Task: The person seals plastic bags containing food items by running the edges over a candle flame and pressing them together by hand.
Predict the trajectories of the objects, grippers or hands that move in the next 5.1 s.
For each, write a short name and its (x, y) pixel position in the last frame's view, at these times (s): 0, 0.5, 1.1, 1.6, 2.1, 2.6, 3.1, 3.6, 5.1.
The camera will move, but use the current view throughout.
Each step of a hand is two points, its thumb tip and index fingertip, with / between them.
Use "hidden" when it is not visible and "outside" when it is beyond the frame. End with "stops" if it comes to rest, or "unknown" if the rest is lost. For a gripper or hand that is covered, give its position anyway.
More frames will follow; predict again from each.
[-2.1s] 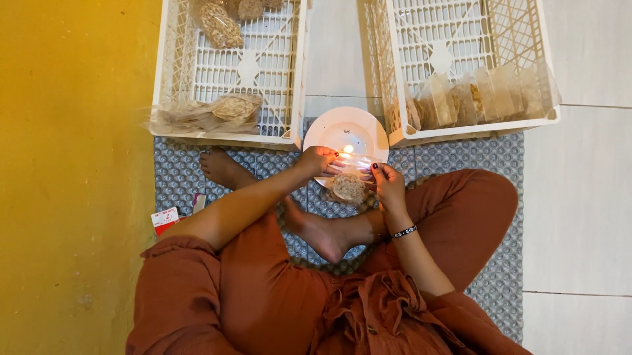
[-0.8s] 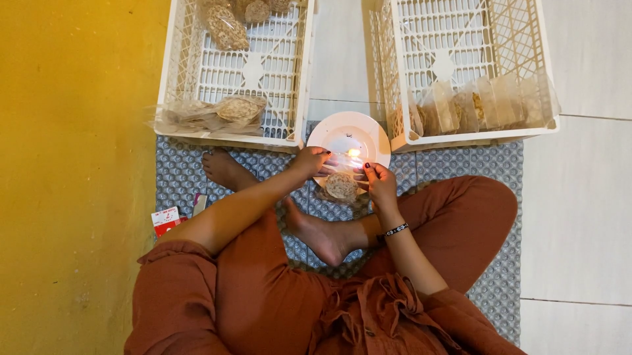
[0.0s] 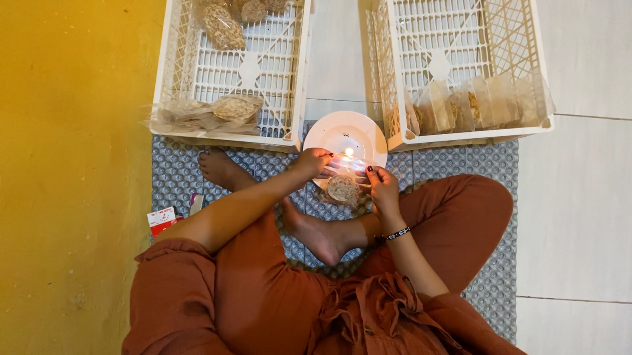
small clear bag of round crackers: (344, 185) (343, 186) (344, 184) (341, 186) (336, 187) (335, 184) (335, 183) (338, 187) (384, 235)
left hand: (333, 153)/(333, 153) (334, 153)/(334, 153) (335, 152)/(333, 152) (333, 155)/(333, 156) (325, 157)/(327, 158) (322, 156)/(323, 157) (323, 155)/(324, 156) (325, 160)/(329, 162) (365, 240)/(363, 230)
right hand: (369, 166)/(363, 169) (371, 167)/(364, 171) (371, 167)/(364, 171) (369, 169)/(362, 173) (362, 169)/(355, 174) (360, 163)/(352, 168) (360, 163)/(352, 168) (364, 171)/(357, 175) (422, 243)/(403, 232)

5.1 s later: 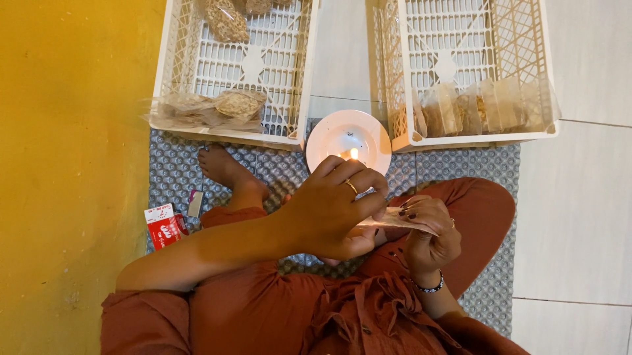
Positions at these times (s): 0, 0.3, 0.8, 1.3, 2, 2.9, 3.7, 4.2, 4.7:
left hand: (373, 225)/(371, 215) (372, 228)/(370, 216) (380, 223)/(377, 202) (386, 219)/(383, 203) (387, 216)/(376, 205) (394, 245)/(397, 172) (386, 202)/(398, 188) (384, 199)/(391, 186) (382, 205)/(376, 195)
right hand: (428, 229)/(409, 219) (429, 232)/(409, 222) (439, 223)/(419, 217) (438, 214)/(414, 216) (442, 215)/(413, 217) (436, 209)/(417, 211) (423, 201)/(408, 209) (420, 206)/(406, 211) (414, 208)/(401, 213)

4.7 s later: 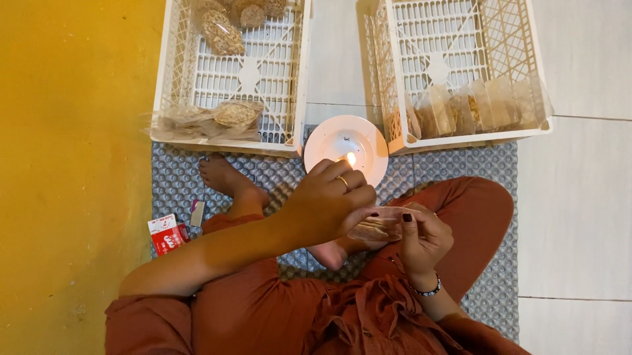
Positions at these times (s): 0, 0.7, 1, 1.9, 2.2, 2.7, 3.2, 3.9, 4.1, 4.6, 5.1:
small clear bag of round crackers: (377, 226) (434, 165) (441, 56) (406, 98) stops
clear bag of speckled round crackers: (237, 112) (237, 112) (237, 112) (237, 112) (237, 112) hidden hidden (255, 79) (255, 77) (251, 82) (248, 85)
left hand: (375, 206)/(368, 198) (334, 187)/(304, 192) (331, 171)/(307, 184) (326, 196)/(316, 189) (289, 161)/(295, 149) (252, 116)/(254, 91) (218, 87)/(227, 84) (251, 93)/(248, 83) (263, 98)/(253, 83) (248, 111)/(248, 112) (228, 79)/(232, 81)
right hand: (407, 209)/(395, 214) (461, 148)/(455, 154) (478, 47)/(471, 52) (398, 84)/(403, 87) (418, 103)/(421, 93) (345, 203)/(332, 200) (354, 198)/(346, 195) (344, 203)/(338, 202) (344, 204)/(337, 202) (339, 214)/(335, 210) (339, 219)/(336, 213)

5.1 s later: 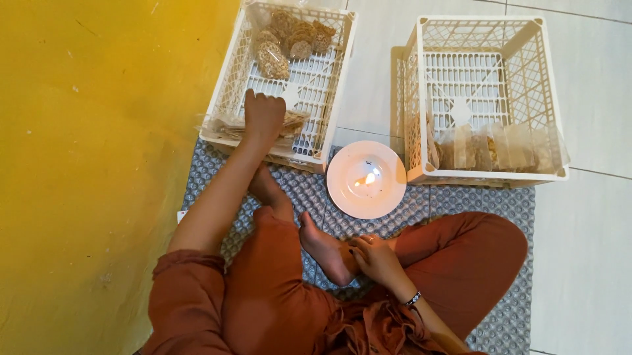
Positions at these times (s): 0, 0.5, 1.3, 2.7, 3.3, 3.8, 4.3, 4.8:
large clear bag of flat crackers: (276, 124) (329, 176) (377, 236) (399, 235) (377, 210) (328, 214) (371, 208) (412, 236)
left hand: (273, 113)/(276, 115) (324, 178)/(325, 167) (373, 207)/(382, 203) (384, 245)/(389, 235) (369, 202)/(374, 190) (349, 173)/(351, 198) (356, 175)/(361, 185) (374, 230)/(399, 215)
right hand: (353, 253)/(351, 247) (356, 233)/(375, 207) (404, 216)/(391, 203) (437, 244)/(424, 236) (453, 232)/(433, 223) (404, 241)/(390, 231) (388, 260)/(393, 220) (410, 237)/(394, 230)

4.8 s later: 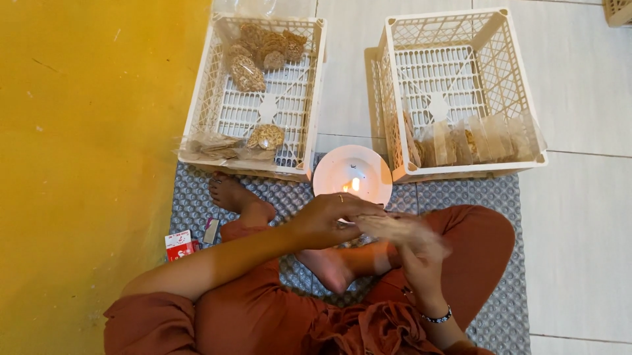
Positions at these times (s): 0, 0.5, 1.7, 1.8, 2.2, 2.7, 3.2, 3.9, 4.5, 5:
large clear bag of flat crackers: (397, 232) (381, 225) (327, 245) (328, 251) (351, 243) (380, 218) (361, 223) (366, 227) (362, 236) (357, 234)
left hand: (360, 229)/(382, 212) (366, 230)/(373, 231) (354, 220)/(353, 231) (355, 227)/(357, 242) (359, 199)/(372, 202) (348, 212)/(365, 181) (352, 198)/(371, 191) (356, 217)/(376, 217) (341, 235)/(359, 219) (337, 230)/(349, 230)
right hand: (396, 233)/(379, 228) (400, 235)/(405, 234) (361, 246)/(362, 231) (351, 251)/(354, 219) (350, 253)/(351, 247) (378, 234)/(376, 229) (366, 241)/(359, 228) (402, 235)/(387, 223) (388, 240)/(375, 231) (382, 232)/(371, 228)

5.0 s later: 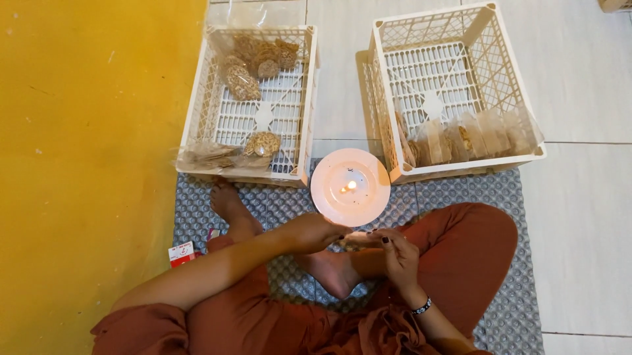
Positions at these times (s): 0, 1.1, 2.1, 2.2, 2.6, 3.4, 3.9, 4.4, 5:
small clear bag of round crackers: (406, 148) (424, 97) (432, 116) (430, 100) (405, 109) (401, 141) (402, 143) (406, 143) (411, 143)
large clear bag of flat crackers: (359, 239) (342, 230) (346, 230) (347, 230) (347, 231) (346, 230) (346, 231) (353, 233) (365, 240)
left hand: (339, 236)/(352, 235) (321, 239)/(336, 240) (327, 241)/(339, 240) (327, 242)/(340, 241) (328, 241)/(336, 243) (325, 239)/(338, 240) (326, 241)/(332, 244) (330, 241)/(346, 241) (340, 245)/(355, 246)
right hand: (384, 235)/(373, 232) (454, 104)/(458, 105) (468, 111)/(466, 107) (462, 104)/(462, 100) (420, 113)/(419, 111) (400, 123)/(401, 127) (402, 122)/(402, 128) (408, 145)/(414, 134) (361, 250)/(362, 237)

